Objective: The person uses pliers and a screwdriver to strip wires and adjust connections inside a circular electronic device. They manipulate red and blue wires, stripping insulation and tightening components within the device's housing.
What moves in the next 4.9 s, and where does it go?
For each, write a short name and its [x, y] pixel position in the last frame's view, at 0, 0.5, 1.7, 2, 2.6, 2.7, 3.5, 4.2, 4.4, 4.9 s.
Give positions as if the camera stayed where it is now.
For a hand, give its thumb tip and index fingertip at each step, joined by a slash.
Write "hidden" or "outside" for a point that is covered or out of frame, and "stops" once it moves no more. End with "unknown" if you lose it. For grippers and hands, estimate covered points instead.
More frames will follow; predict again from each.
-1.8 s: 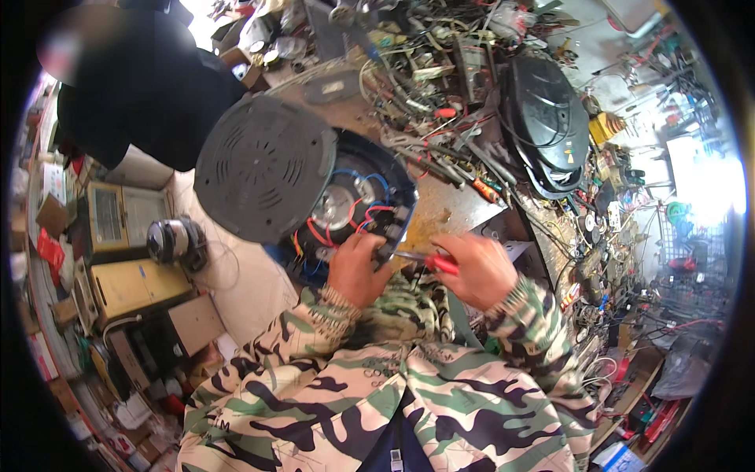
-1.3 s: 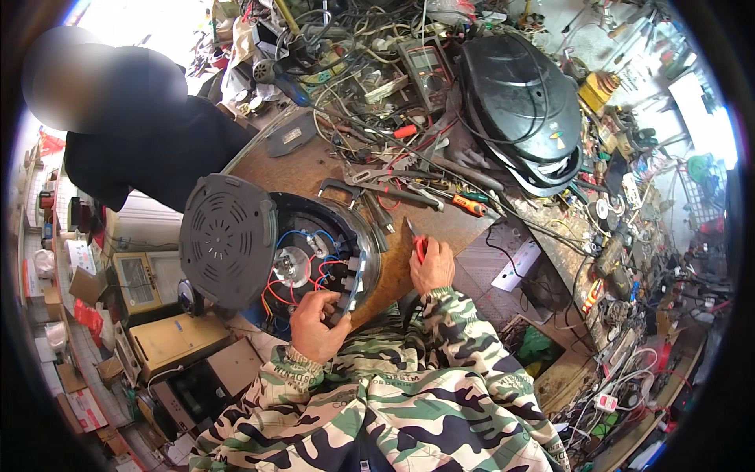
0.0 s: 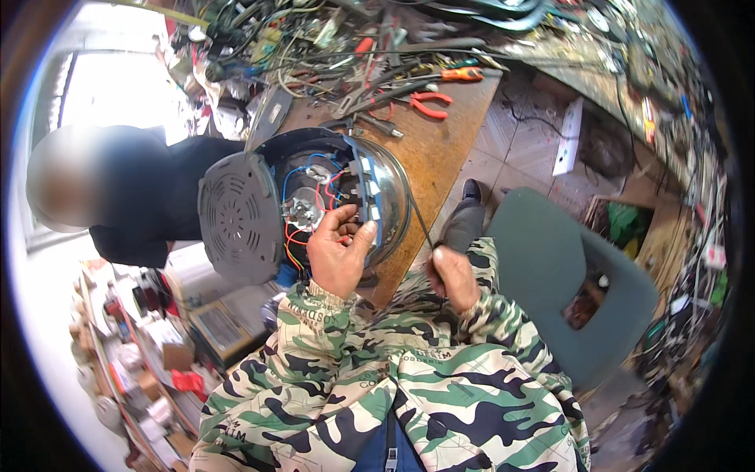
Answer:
long black-handled screwdriver: [429, 242] [391, 266] [385, 264] [379, 259] [376, 252] [383, 256] [397, 181] [442, 253] [423, 242] [402, 223]
left hand: [371, 226]/[356, 209] [358, 212]/[343, 197] [359, 210]/[344, 198] [359, 213]/[345, 202] [363, 213]/[351, 202] [363, 210]/[351, 199] [374, 232]/[360, 206] [390, 224]/[372, 201] [391, 224]/[373, 201] [399, 217]/[383, 202]
right hand: [433, 252]/[430, 271] [402, 271]/[401, 299] [395, 264]/[387, 290] [385, 261]/[379, 287] [385, 252]/[375, 280] [393, 249]/[391, 268] [377, 210]/[383, 202] [461, 275]/[460, 259] [453, 269]/[453, 257] [357, 232]/[361, 231]

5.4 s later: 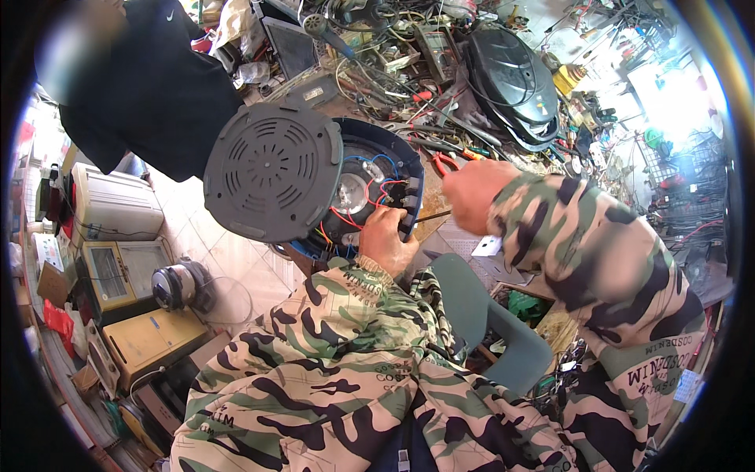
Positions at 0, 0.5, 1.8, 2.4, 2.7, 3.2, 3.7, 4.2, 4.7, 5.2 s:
long black-handled screwdriver: [442, 214] [425, 214] [452, 253] [444, 201] [452, 259] [381, 263] [376, 266] [370, 267] [369, 254] [428, 248]
round electric cooker with exposed wiring: [363, 191] [341, 192] [357, 194] [360, 191] [359, 194] [368, 200] [364, 201] [361, 201] [362, 200] [357, 196]
left hand: [411, 236]/[405, 215] [399, 236]/[396, 217] [395, 233]/[380, 198] [401, 231]/[393, 201] [395, 229]/[390, 196] [388, 216]/[386, 184] [386, 213]/[387, 183] [390, 212]/[389, 184] [389, 216]/[389, 189] [385, 215]/[384, 194]
right hand: [463, 207]/[467, 208] [461, 221]/[466, 219] [461, 273]/[466, 258] [475, 238]/[479, 230] [462, 275]/[457, 272] [385, 281]/[376, 274] [379, 276]/[363, 276] [375, 273]/[365, 270] [374, 255]/[359, 274] [418, 246]/[415, 255]

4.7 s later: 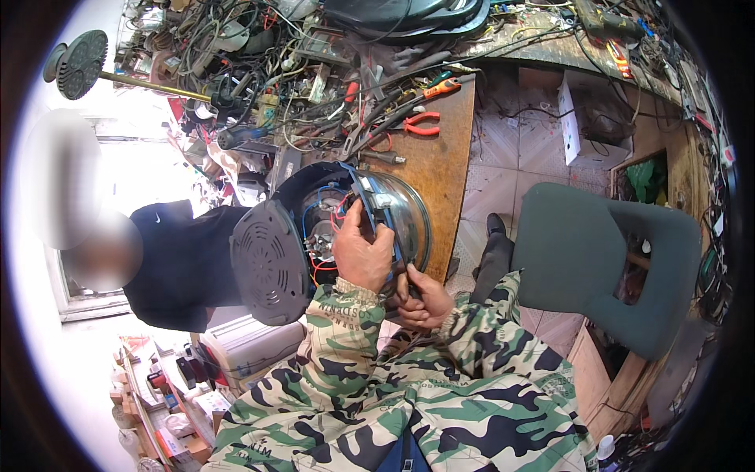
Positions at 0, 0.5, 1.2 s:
long black-handled screwdriver: [403, 267] [479, 211] [478, 195]
left hand: [385, 223]/[370, 199] [385, 224]/[373, 205] [392, 233]/[378, 213]
right hand: [412, 263]/[403, 292] [465, 218]/[473, 228] [479, 212]/[486, 206]

